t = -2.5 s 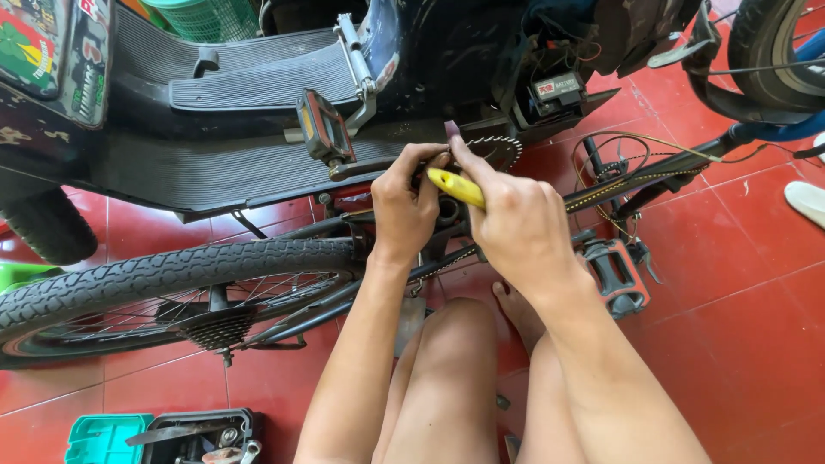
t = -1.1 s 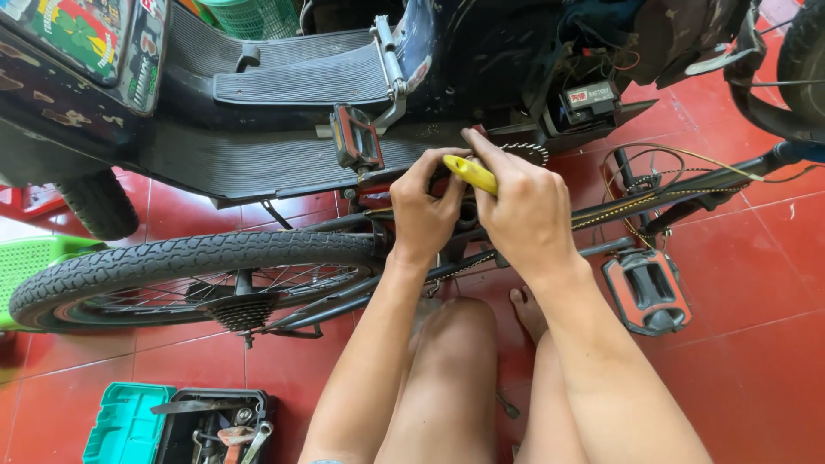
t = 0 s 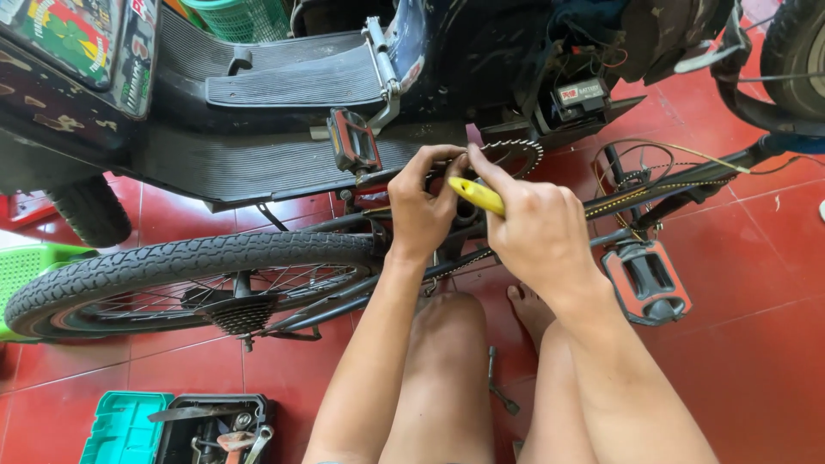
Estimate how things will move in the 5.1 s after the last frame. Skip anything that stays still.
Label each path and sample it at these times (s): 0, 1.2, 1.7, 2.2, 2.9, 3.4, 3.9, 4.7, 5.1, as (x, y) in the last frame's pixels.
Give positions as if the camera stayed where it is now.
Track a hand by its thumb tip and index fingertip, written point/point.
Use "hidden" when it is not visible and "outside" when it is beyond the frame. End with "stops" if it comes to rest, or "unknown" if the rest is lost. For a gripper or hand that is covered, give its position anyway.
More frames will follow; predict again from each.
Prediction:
yellow-handled brush: (481, 196) (473, 196) (466, 188) (508, 209) (504, 200) (480, 195) (473, 198) (462, 201) (470, 208)
right hand: (502, 205)/(471, 163) (482, 180)/(463, 149) (478, 172)/(463, 139) (495, 196)/(481, 168) (478, 187)/(474, 155) (478, 182)/(467, 151) (481, 183)/(462, 147) (484, 188)/(461, 148) (492, 202)/(469, 171)

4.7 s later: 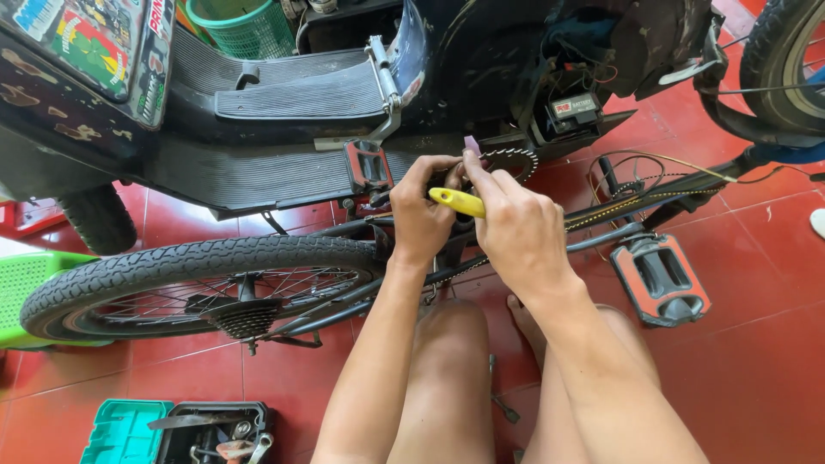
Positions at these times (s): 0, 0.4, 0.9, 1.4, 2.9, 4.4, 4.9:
yellow-handled brush: (463, 202) (470, 209) (512, 202) (455, 173) (464, 183) (471, 202) (472, 190)
right hand: (484, 189)/(462, 151) (492, 203)/(470, 173) (505, 202)/(494, 156) (470, 163)/(460, 127) (490, 195)/(469, 138) (483, 191)/(472, 153) (488, 193)/(473, 144)

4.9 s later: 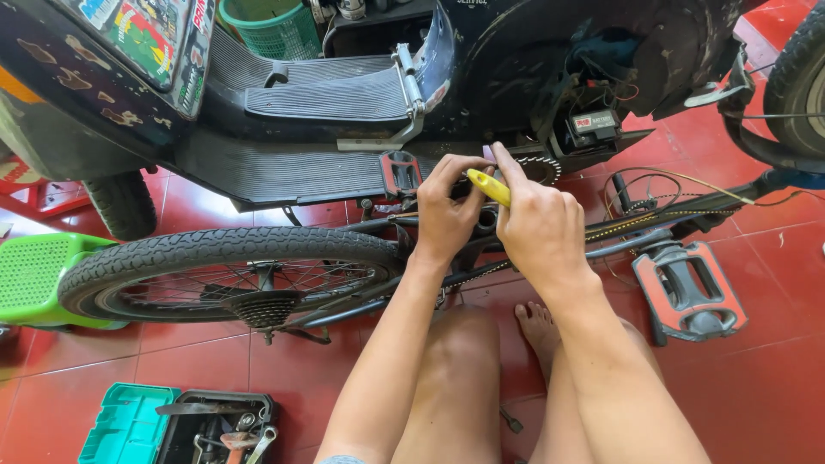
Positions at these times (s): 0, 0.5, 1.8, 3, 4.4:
yellow-handled brush: (492, 188) (486, 195) (490, 203) (493, 203) (482, 201)
right hand: (508, 192)/(496, 144) (508, 199)/(495, 149) (508, 206)/(496, 155) (507, 196)/(493, 154) (510, 205)/(495, 160)

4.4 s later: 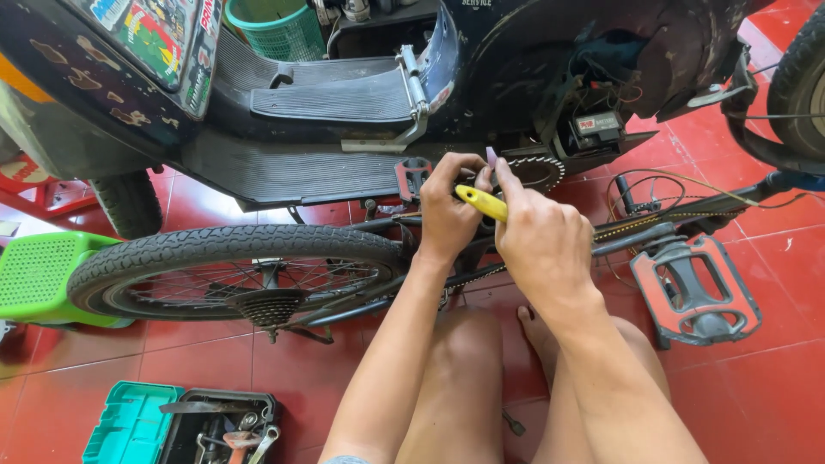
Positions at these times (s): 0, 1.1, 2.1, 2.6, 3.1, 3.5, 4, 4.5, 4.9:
yellow-handled brush: (486, 204) (495, 213) (472, 199) (487, 327) (642, 183) (543, 189) (567, 223) (623, 201) (597, 197)
bicycle crankset with chainring and pedals: (513, 177) (515, 179) (514, 178) (493, 186) (495, 189) (501, 187) (500, 191) stops
thin brown metal file: hidden hidden hidden hidden (604, 165) (519, 163) (545, 168) (572, 172) (567, 172)
left hand: (489, 169)/(489, 167) (483, 174)/(488, 164) (484, 172)/(483, 172) (453, 180)/(467, 170) (441, 178)/(460, 170) (478, 180)/(495, 168) (476, 185)/(494, 174) (473, 188)/(491, 178) (470, 187)/(486, 178)
right hand: (514, 207)/(499, 162) (515, 201)/(509, 162) (507, 210)/(492, 156) (520, 334)/(513, 322) (606, 188)/(602, 168) (527, 188)/(518, 166) (549, 217)/(530, 195) (582, 197)/(571, 172) (569, 189)/(556, 160)

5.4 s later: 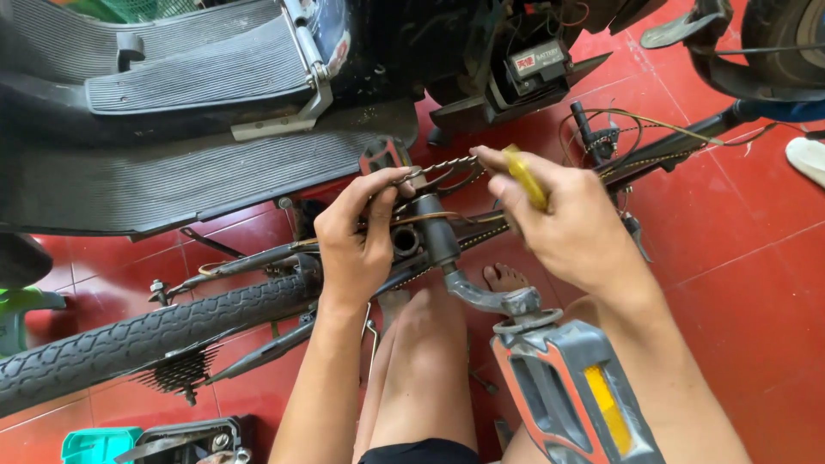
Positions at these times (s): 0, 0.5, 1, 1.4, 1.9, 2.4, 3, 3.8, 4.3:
yellow-handled brush: (527, 182) (613, 133) (558, 192) (550, 179) (553, 202) (586, 151) (567, 158) (562, 159) (570, 150)
bicycle crankset with chainring and pedals: (427, 184) (429, 184) (426, 189) (427, 187) (430, 188) (437, 185) (447, 187) (436, 179) (427, 179)
thin brown metal file: (485, 162) (544, 114) (490, 170) (485, 169) (487, 218) (510, 133) (509, 162) (497, 153) (497, 148)
left hand: (394, 188)/(404, 168) (391, 190)/(396, 183) (400, 190)/(389, 178) (402, 196)/(409, 173) (402, 196)/(409, 175) (398, 177)/(392, 183) (393, 172)/(406, 187) (370, 168)/(395, 166) (351, 171)/(377, 163)
right hand: (508, 180)/(488, 145) (560, 137)/(544, 102) (508, 192)/(483, 155) (501, 189)/(475, 149) (521, 220)/(481, 194) (533, 158)/(523, 129) (526, 181)/(508, 153) (520, 174)/(499, 148) (523, 168)/(507, 144)

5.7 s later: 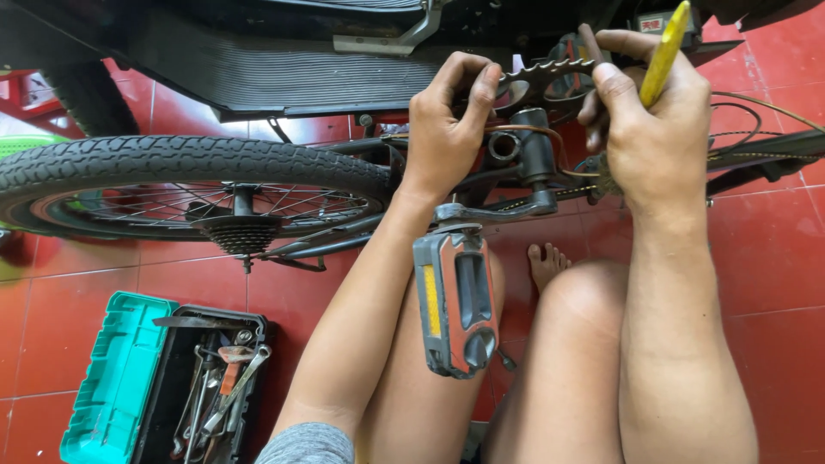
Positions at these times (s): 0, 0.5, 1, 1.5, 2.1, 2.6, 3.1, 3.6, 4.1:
yellow-handled brush: (657, 71) (660, 77) (653, 96) (695, 92) (653, 67) (672, 93) (732, 70) (696, 80) (677, 83)
thin brown metal file: (592, 49) (593, 56) (599, 77) (621, 81) (596, 46) (602, 86) (636, 55) (613, 65) (611, 63)
left hand: (497, 78)/(499, 81) (497, 77)/(498, 83) (494, 78)/(497, 85) (493, 76)/(494, 83) (499, 75)/(489, 90) (506, 82)/(489, 92) (482, 80)/(482, 81) (467, 85)/(470, 77) (470, 87)/(469, 84)
right hand: (607, 74)/(603, 42) (608, 81)/(603, 47) (605, 107)/(603, 65) (632, 111)/(624, 76) (608, 64)/(600, 32) (625, 109)/(596, 73) (660, 76)/(640, 43) (638, 84)/(620, 51) (626, 88)/(611, 51)

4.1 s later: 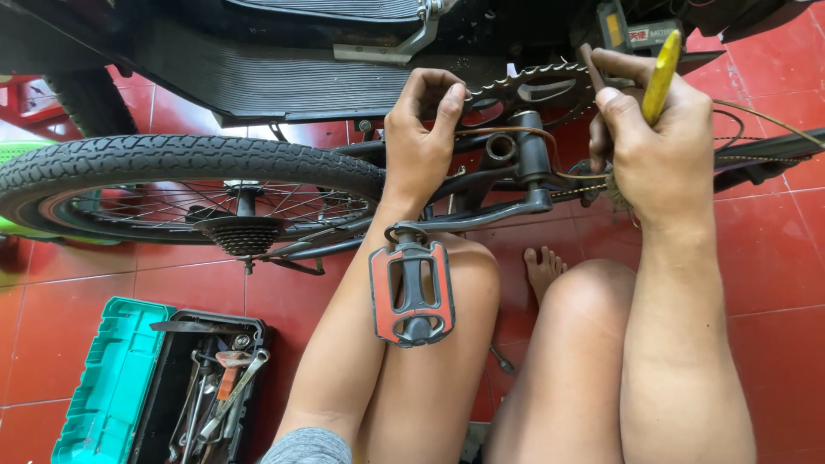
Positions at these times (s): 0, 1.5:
yellow-handled brush: (657, 90) (681, 91)
left hand: (460, 93)/(459, 91) (477, 101)/(475, 93)
right hand: (609, 94)/(594, 59) (625, 97)/(608, 73)

